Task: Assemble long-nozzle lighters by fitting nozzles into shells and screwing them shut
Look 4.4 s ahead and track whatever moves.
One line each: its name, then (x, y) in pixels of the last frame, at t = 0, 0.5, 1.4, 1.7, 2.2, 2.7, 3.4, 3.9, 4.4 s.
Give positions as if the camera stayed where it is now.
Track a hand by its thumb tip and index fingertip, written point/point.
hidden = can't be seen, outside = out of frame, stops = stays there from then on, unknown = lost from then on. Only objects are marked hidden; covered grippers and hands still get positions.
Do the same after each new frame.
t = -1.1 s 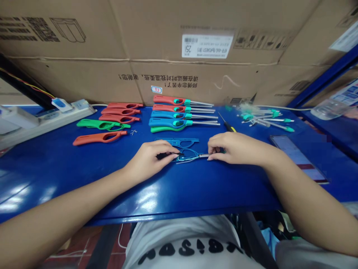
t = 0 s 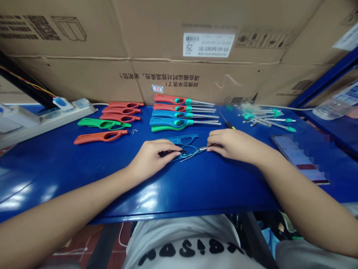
metal nozzle with teal collar and thin hose: (204, 149) (206, 151) (202, 155) (200, 155) (201, 157) (197, 158) stops
right hand: (209, 147)/(213, 151) (211, 149)/(216, 154) (206, 155)/(212, 160) (206, 155)/(211, 161) (204, 158)/(212, 161) (199, 156)/(202, 157) (198, 160)/(196, 157) stops

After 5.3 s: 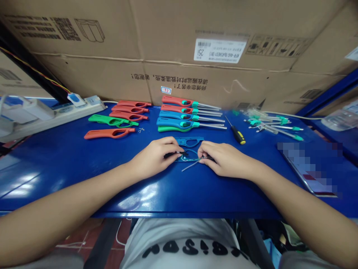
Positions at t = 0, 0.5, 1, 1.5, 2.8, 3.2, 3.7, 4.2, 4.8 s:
left hand: (181, 154)/(187, 153) (181, 155)/(186, 154) (181, 156)/(186, 154) (180, 155)/(186, 154) (176, 153)/(181, 151) (174, 156)/(173, 157) (177, 161)/(186, 153) (178, 161)/(186, 156) (179, 163)/(188, 161)
right hand: (201, 159)/(201, 159) (202, 160)/(201, 158) (202, 160)/(201, 159) (201, 160)/(199, 161) (204, 159)/(199, 161) (204, 160)/(199, 160) (200, 160)/(191, 152) (198, 161)/(194, 158) (197, 163)/(196, 158)

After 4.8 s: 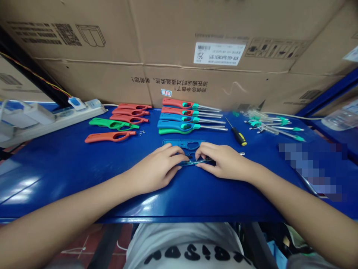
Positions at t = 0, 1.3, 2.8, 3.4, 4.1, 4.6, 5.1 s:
metal nozzle with teal collar and thin hose: (201, 161) (201, 162) (203, 161) (205, 160) (204, 161) (209, 161) (210, 161)
right hand: (199, 166)/(198, 161) (199, 164)/(197, 163) (199, 161)/(199, 160) (201, 163)/(197, 164) (203, 159)/(198, 161) (205, 163)/(202, 164) (206, 164)/(202, 166)

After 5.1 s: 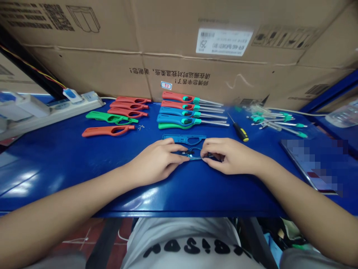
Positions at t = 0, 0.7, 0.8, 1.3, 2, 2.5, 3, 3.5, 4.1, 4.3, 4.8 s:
metal nozzle with teal collar and thin hose: (211, 157) (230, 154) stops
left hand: (179, 161)/(190, 162) (182, 160)/(191, 158) (180, 159)/(191, 158) (187, 160)/(191, 159) (188, 162)/(190, 154) (184, 160)/(189, 151) stops
right hand: (206, 160)/(202, 161) (245, 119)/(241, 112) (252, 123)/(253, 115) (254, 122)/(256, 117) (248, 124)/(251, 121) (254, 123)/(252, 119) (253, 122)/(253, 120) (254, 123)/(256, 117) (256, 120)/(255, 119) (259, 115)/(259, 115) (260, 110)/(258, 110)

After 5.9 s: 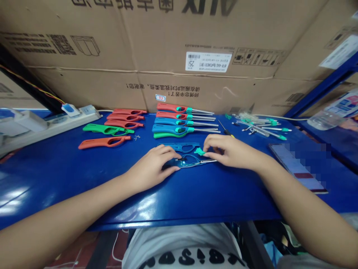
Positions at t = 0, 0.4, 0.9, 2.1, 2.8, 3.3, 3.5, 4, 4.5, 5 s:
teal plastic trigger: (199, 152) (185, 162) (184, 164) (187, 162) stops
right hand: (205, 155)/(205, 156) (193, 163)/(193, 165) (192, 166)/(193, 168) (196, 170)/(187, 161) (201, 146)/(195, 142) (241, 125)/(242, 120) (233, 124)/(232, 118) (235, 123)/(240, 116) (237, 124)/(242, 121) (238, 124)/(240, 121)

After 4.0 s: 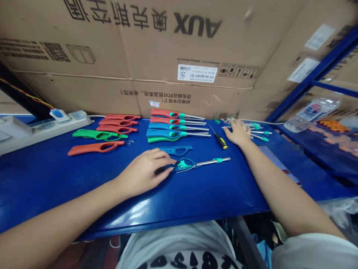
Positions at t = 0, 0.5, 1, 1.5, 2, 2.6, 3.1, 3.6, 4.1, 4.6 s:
blue lighter shell half with inner mechanism: (175, 167) (174, 167) (174, 166) (175, 167) (167, 167) stops
small white and metal lighter part: hidden hidden hidden hidden (179, 141) (175, 160) (180, 164) (173, 155) (174, 158) (177, 160)
left hand: (172, 168)/(178, 164) (172, 168)/(178, 165) (171, 168)/(178, 164) (171, 168)/(178, 165) (175, 163)/(179, 154) (176, 169)/(175, 166) (177, 170)/(181, 170) (175, 159)/(174, 165) (172, 156)/(173, 166) (173, 159)/(173, 168)
right hand: (224, 127)/(228, 121) (226, 128)/(230, 125) (227, 128)/(229, 126) (227, 128)/(227, 124) (191, 156)/(178, 147) (186, 172)/(179, 161) (186, 167)/(183, 166) (185, 172)/(184, 170) (182, 160)/(184, 161) (182, 161)/(183, 163)

